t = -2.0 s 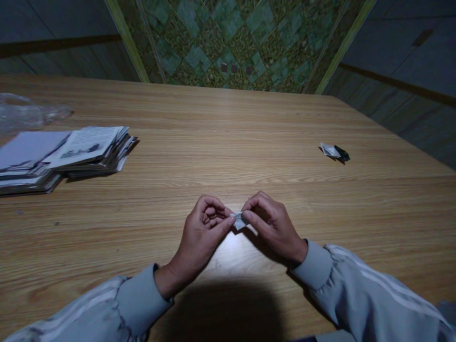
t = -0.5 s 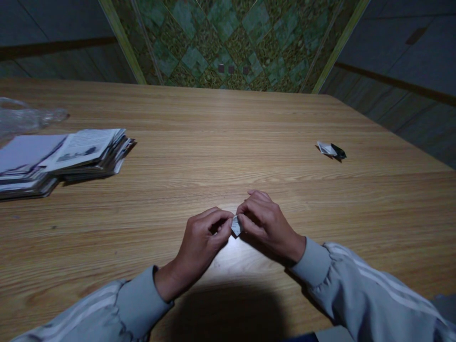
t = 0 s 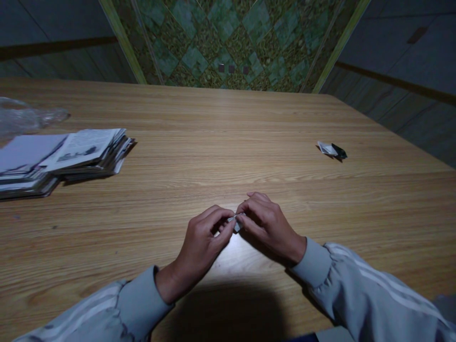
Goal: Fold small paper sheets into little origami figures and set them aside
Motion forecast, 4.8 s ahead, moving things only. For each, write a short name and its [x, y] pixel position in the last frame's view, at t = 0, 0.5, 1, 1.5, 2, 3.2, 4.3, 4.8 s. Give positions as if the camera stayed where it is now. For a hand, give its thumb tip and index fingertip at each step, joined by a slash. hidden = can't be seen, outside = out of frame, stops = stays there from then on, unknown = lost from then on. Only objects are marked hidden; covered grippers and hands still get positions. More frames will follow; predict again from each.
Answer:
small folded paper boat: [237, 224] [238, 221] [240, 219] [238, 222] [241, 209] [232, 210] [234, 219] [232, 209]
left hand: [233, 221]/[237, 225] [233, 217]/[238, 214] [236, 224]/[237, 228] [231, 221]/[235, 227] [231, 217]/[231, 210] [224, 212]/[228, 209] [232, 217]/[234, 222] [223, 207]/[222, 207]
right hand: [237, 216]/[238, 222] [241, 210]/[242, 216] [235, 219]/[236, 220] [238, 213]/[241, 219] [245, 201]/[250, 203] [235, 220]/[231, 210] [235, 216]/[234, 218] [243, 206]/[245, 205]

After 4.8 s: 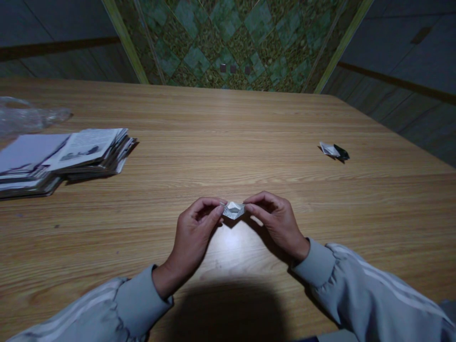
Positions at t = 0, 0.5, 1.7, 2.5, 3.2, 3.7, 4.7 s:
small folded paper boat: [234, 210] [234, 203] [231, 213] [235, 211] [236, 214] [232, 207] [279, 166]
left hand: [224, 207]/[224, 207] [220, 204]/[216, 206] [232, 217]/[227, 211] [226, 208]/[226, 203] [233, 215]/[229, 204] [230, 212]/[221, 193] [222, 211]/[222, 195]
right hand: [244, 206]/[246, 206] [253, 197]/[254, 200] [242, 214]/[242, 217] [243, 211]/[246, 209] [239, 216]/[243, 210] [246, 210]/[246, 206] [284, 170]/[282, 172]

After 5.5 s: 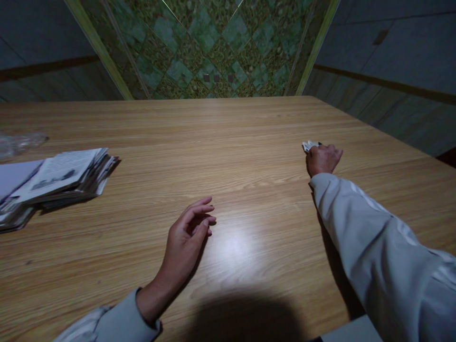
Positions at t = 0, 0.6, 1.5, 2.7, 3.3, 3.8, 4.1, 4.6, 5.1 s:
small printed paper sheet: [58, 173] [58, 173] [57, 169] [57, 172] [106, 160] [208, 221] [222, 229] [225, 226] [226, 231]
left hand: [212, 218]/[213, 213] [210, 219]/[214, 213] [62, 189]/[70, 183] [42, 189]/[37, 189] [114, 190]/[114, 190] [218, 242]/[220, 246] [228, 257]/[232, 247] [218, 250]/[221, 249] [215, 240]/[214, 221]
right hand: [313, 151]/[312, 153] [307, 152]/[311, 153] [211, 236]/[214, 246] [210, 236]/[213, 247] [214, 230]/[207, 228] [226, 232]/[216, 224] [242, 231]/[239, 239] [244, 240]/[245, 243] [240, 234]/[245, 239]

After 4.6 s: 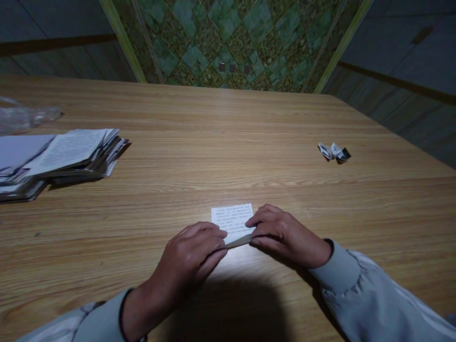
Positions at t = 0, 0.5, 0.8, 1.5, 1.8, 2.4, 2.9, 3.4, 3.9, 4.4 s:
small printed paper sheet: [233, 225] [232, 231] [234, 226] [231, 224] [230, 223] [228, 215] stops
left hand: [223, 248]/[226, 247] [221, 237]/[221, 217] [222, 233]/[220, 205] [218, 229]/[219, 213] [218, 227]/[220, 212] [217, 219]/[219, 211] [238, 256]/[241, 222] [241, 265]/[246, 225] unknown
right hand: [251, 242]/[251, 245] [247, 235]/[252, 240] [247, 228]/[257, 234] [243, 223]/[255, 231] [242, 222]/[256, 230] [243, 212]/[253, 220] [240, 210]/[252, 218] [241, 207]/[252, 214] stops

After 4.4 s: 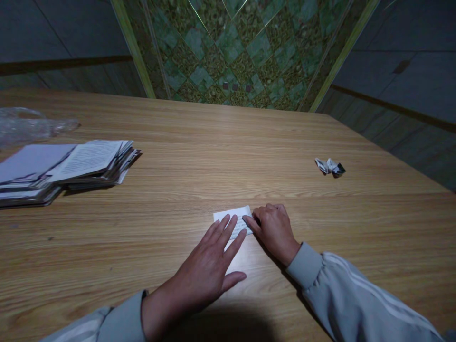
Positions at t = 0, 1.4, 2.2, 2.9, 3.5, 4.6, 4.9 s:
left hand: [242, 274]/[246, 233] [230, 285]/[235, 236] [222, 272]/[225, 240] [216, 261]/[221, 242] [227, 241]/[226, 237] [226, 232]/[230, 233] [230, 231]/[231, 236]
right hand: [246, 216]/[254, 225] [244, 224]/[243, 222] [240, 237]/[233, 233] [258, 228]/[261, 237] [241, 229]/[241, 230] [244, 238]/[238, 238] [242, 240]/[233, 240]

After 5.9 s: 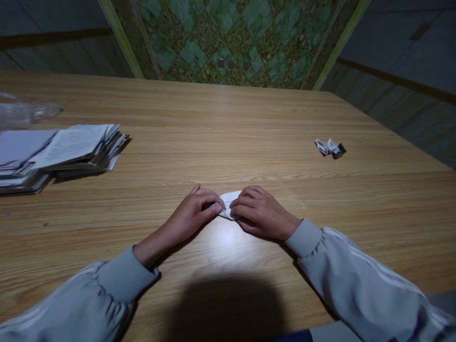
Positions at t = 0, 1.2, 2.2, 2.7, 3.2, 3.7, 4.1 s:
left hand: [223, 207]/[222, 213] [229, 214]/[223, 209] [228, 210]/[223, 209] [227, 208]/[223, 208] [219, 239]/[229, 216] [220, 263]/[227, 220] [221, 263]/[229, 220]
right hand: [236, 218]/[233, 217] [234, 227]/[229, 221] [235, 230]/[226, 226] [236, 228]/[226, 224] [236, 228]/[226, 224] [240, 223]/[229, 223] [236, 222]/[233, 221]

